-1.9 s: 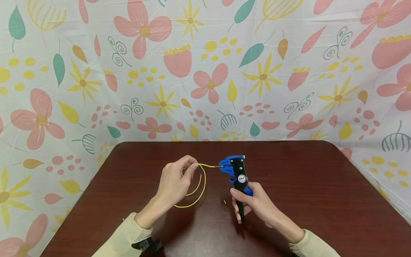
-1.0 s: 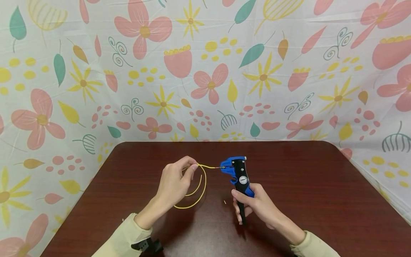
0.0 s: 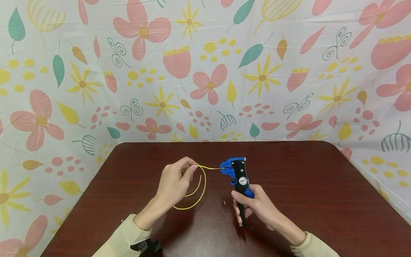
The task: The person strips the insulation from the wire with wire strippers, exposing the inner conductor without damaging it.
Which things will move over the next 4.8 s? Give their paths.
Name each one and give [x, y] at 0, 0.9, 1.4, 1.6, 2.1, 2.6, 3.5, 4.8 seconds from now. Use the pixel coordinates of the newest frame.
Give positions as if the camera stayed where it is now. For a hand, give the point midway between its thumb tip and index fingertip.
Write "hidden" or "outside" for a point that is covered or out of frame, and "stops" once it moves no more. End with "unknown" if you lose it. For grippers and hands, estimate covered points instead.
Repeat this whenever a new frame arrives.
blue and black wire stripper: [242, 182] [246, 182] [248, 179] [248, 177] [247, 178] [245, 179] [244, 181] [251, 176]
right hand: [240, 197] [243, 196] [246, 194] [246, 192] [246, 191] [244, 192] [243, 194] [248, 184]

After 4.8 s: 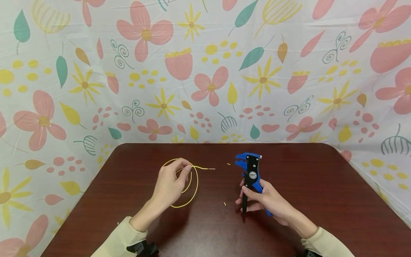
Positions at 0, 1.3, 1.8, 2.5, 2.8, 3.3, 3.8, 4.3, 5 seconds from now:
coiled yellow wire: [194, 166] [195, 167] [197, 167] [202, 167] [203, 168] [205, 168] stops
blue and black wire stripper: [252, 177] [247, 181] [243, 183] [237, 184] stops
left hand: [198, 168] [199, 168] [201, 168] [205, 169] [207, 170] [208, 170] stops
right hand: [248, 185] [245, 192] [241, 195] [235, 197] [234, 198] stops

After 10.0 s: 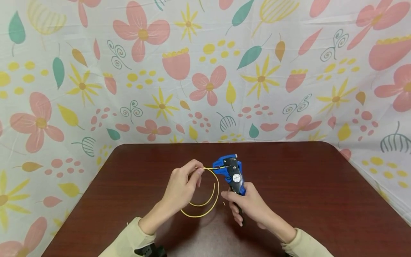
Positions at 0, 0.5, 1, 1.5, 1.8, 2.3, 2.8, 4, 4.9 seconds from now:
coiled yellow wire: [206, 169] [205, 168] [203, 169] [202, 169] [202, 169] [201, 168] [200, 168] [198, 169] [188, 166]
blue and black wire stripper: [236, 179] [234, 183] [238, 182] [238, 181] [238, 182] [238, 182] [239, 183] [239, 184] [251, 179]
left hand: [211, 172] [208, 171] [207, 171] [207, 170] [207, 171] [205, 169] [204, 169] [201, 170] [192, 168]
right hand: [233, 198] [230, 198] [234, 198] [234, 198] [234, 199] [234, 198] [235, 198] [235, 198] [245, 193]

